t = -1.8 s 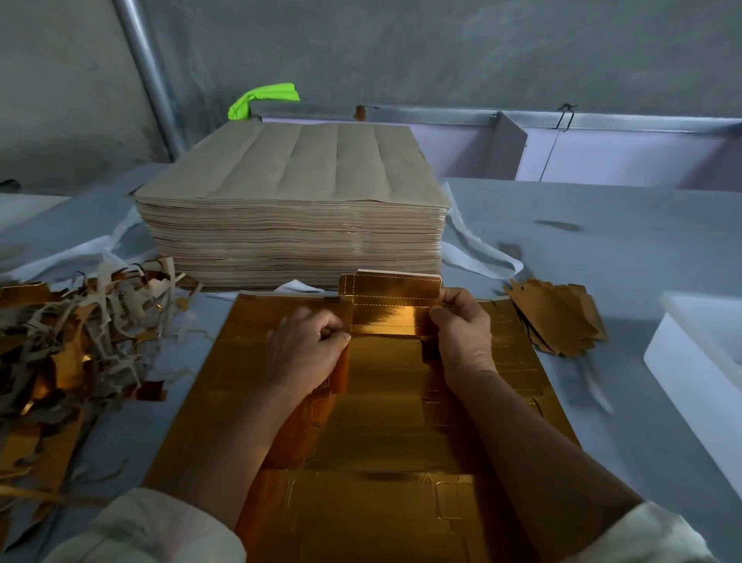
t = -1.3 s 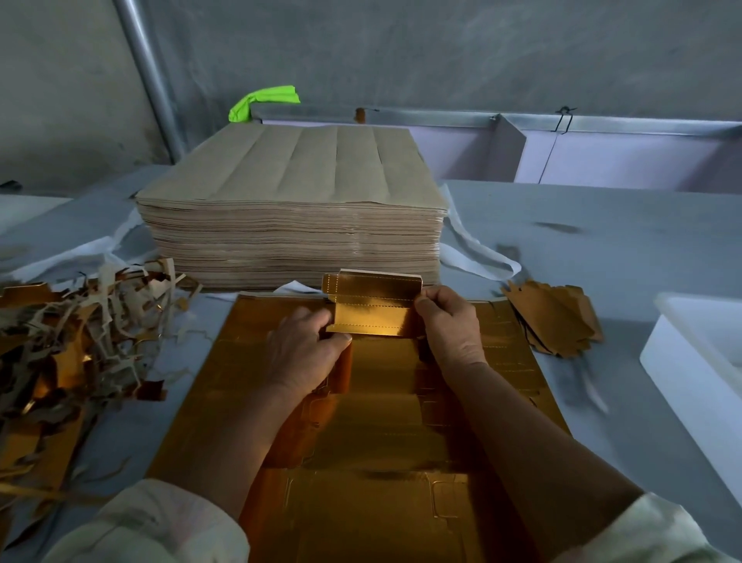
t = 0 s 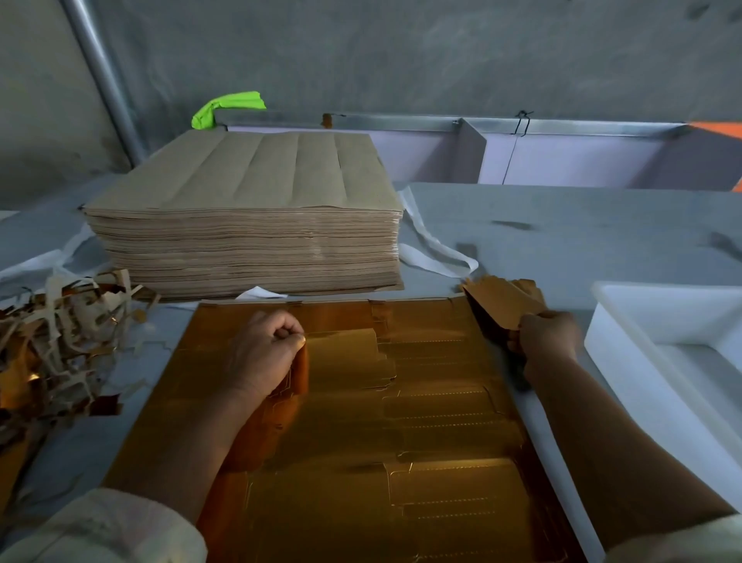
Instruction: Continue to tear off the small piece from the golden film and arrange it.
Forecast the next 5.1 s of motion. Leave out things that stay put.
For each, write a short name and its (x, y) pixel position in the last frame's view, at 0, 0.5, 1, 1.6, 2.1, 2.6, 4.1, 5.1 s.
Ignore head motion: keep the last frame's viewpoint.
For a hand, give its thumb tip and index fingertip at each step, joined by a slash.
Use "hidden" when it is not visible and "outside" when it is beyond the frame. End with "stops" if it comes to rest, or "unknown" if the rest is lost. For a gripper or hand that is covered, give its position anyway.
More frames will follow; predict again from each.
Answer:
small gold die-cut piece: (344, 358) (344, 358) (328, 354) (337, 357) (337, 356) (345, 357) (502, 304) (501, 311)
left hand: (300, 334)/(303, 336) (297, 332)/(299, 335) (293, 329)/(297, 332) (296, 326)/(305, 325) (319, 403)/(297, 323) (321, 403)/(306, 324) (305, 363)/(308, 329) (300, 362)/(307, 327)
right hand: (531, 323)/(526, 320) (518, 308)/(528, 300) (362, 321)/(366, 327) (368, 323)/(371, 330) (373, 323)/(374, 328) (376, 323)/(378, 330) (545, 320)/(532, 317) (375, 357)/(377, 336)

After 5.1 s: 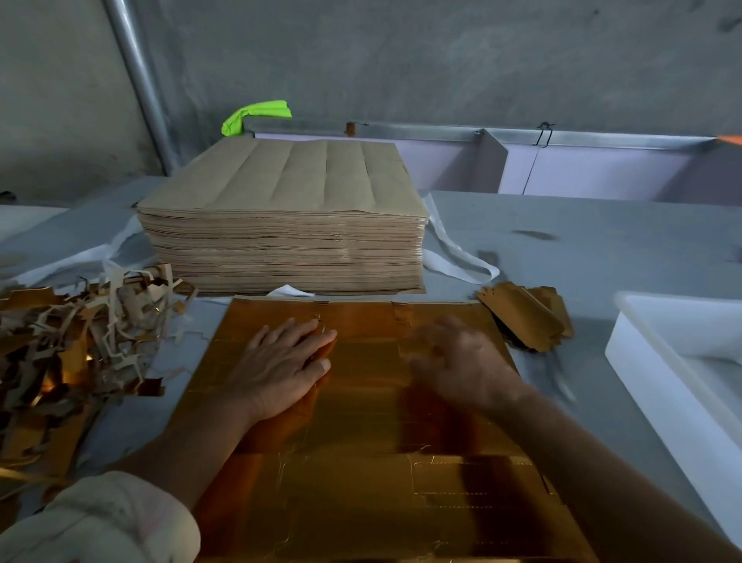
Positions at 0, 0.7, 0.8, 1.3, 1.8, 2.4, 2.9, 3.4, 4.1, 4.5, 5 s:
small gold die-cut piece: (357, 402) (357, 402) (352, 408) (355, 411) (358, 416) (364, 415) (383, 396) (439, 339) (526, 311) (527, 303) (541, 315)
left hand: (328, 357)/(334, 324) (327, 349)/(334, 326) (327, 350)/(335, 326) (335, 367)/(329, 312) (339, 467)/(335, 361) (338, 466)/(333, 360) (337, 461)/(332, 360) (337, 455)/(331, 358) (337, 454)/(333, 359) (335, 453)/(334, 358) (329, 417)/(334, 360)
right hand: (401, 354)/(402, 335) (355, 404)/(358, 372) (360, 390)/(357, 374) (371, 383)/(365, 372) (373, 376)/(373, 373) (378, 374)/(378, 373) (398, 360)/(398, 357) (474, 334)/(469, 325) (555, 312)/(564, 300) (503, 329)/(507, 314) (486, 317)/(487, 310)

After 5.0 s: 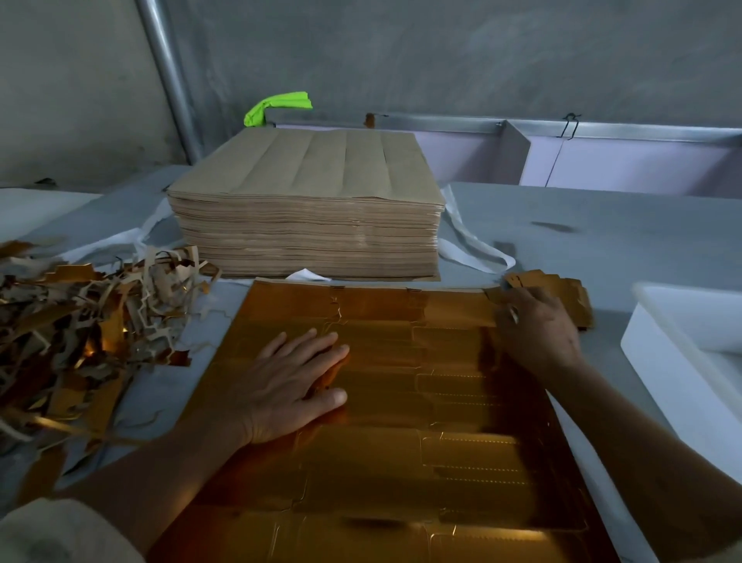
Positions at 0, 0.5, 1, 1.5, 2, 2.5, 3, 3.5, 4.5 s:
small gold die-cut piece: (366, 454) (366, 454) (366, 454) (350, 459) (357, 468) (359, 469) (392, 462) (407, 425) (552, 298)
left hand: (344, 391)/(349, 339) (331, 380)/(350, 339) (327, 375)/(348, 338) (330, 376)/(347, 342) (335, 547)/(350, 387) (339, 550)/(347, 389) (337, 541)/(348, 392) (372, 377)/(365, 372) (331, 361)/(324, 353)
right hand: (500, 304)/(501, 297) (357, 438)/(361, 396) (345, 458)/(349, 419) (352, 422)/(343, 411) (355, 420)/(358, 427) (359, 416)/(362, 427) (374, 402)/(374, 410) (405, 367)/(403, 377) (576, 318)/(571, 310)

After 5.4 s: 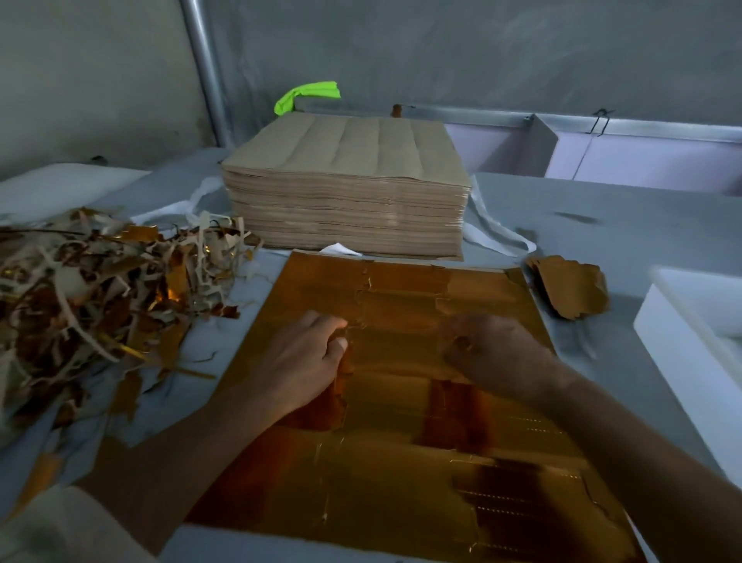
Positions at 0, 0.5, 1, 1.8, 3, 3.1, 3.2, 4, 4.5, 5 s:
small gold die-cut piece: (397, 486) (397, 486) (397, 486) (400, 477) (410, 474) (411, 474) (412, 474) (422, 473) (407, 449) (394, 427)
left hand: (346, 334)/(346, 310) (336, 373)/(336, 343) (335, 369)/(335, 343) (343, 376)/(337, 346) (360, 421)/(348, 434) (358, 422)/(344, 436) (354, 422)/(343, 436) (358, 462)/(353, 453) (358, 380)/(371, 390) (364, 389)/(374, 386)
right hand: (438, 344)/(426, 337) (361, 466)/(365, 433) (359, 459)/(363, 439) (365, 433)/(364, 434) (384, 431)/(383, 427) (385, 431)/(383, 428) (385, 431)/(383, 428) (396, 429)/(392, 424) (396, 407)/(394, 405) (418, 360)/(401, 372)

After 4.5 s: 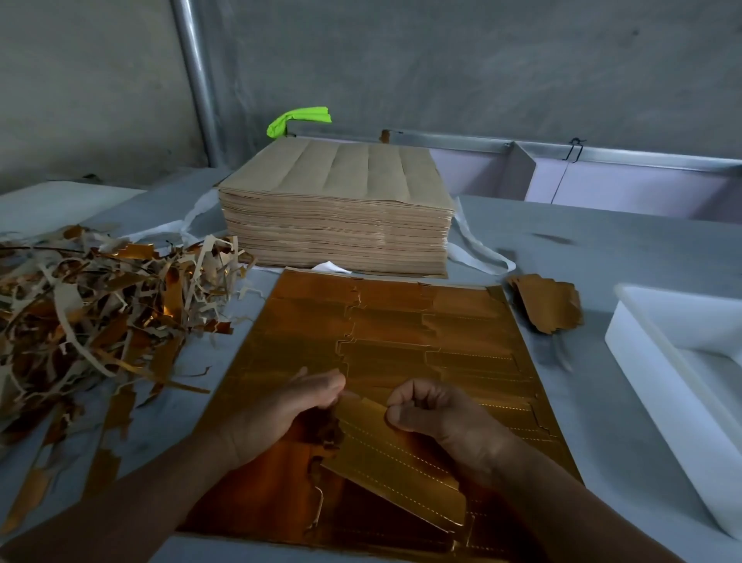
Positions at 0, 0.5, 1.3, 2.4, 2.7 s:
small gold die-cut piece: (395, 461) (388, 438) (441, 356) (539, 298) (541, 300)
left hand: (348, 390)/(360, 401) (354, 399)/(364, 397) (372, 314)/(361, 308) (367, 319)/(343, 297) (366, 319)/(344, 296)
right hand: (384, 416)/(383, 415) (405, 371)/(389, 383) (470, 341)/(461, 343) (564, 310)/(568, 292) (558, 317)/(568, 303)

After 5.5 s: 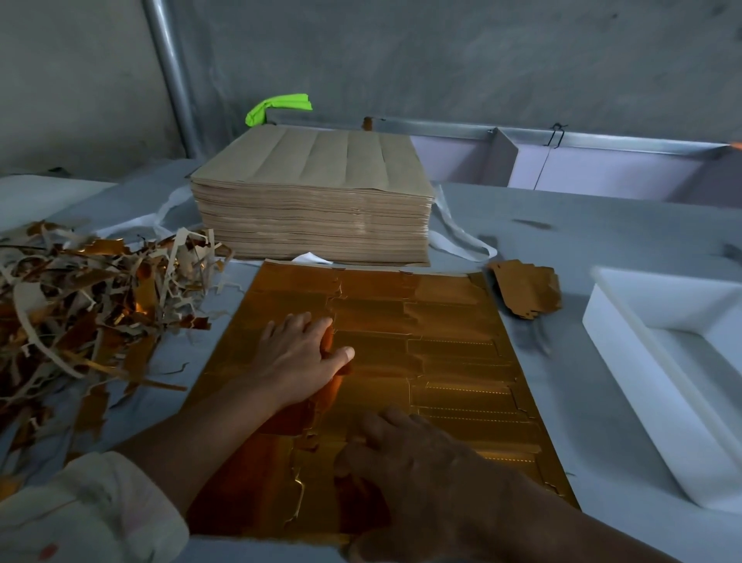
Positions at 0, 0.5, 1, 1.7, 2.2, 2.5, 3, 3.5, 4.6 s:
jagged gold trim strip: (311, 425) (311, 425) (311, 425) (328, 368) (344, 366) (357, 366) (357, 368) (376, 376) (386, 422)
left hand: (351, 346)/(329, 312) (298, 299)/(293, 279) (314, 306)/(305, 284) (318, 279)/(313, 260) (319, 285)/(318, 268) (318, 286)/(317, 269) (317, 276)/(316, 259) (318, 276)/(314, 259) (316, 314)/(313, 282)

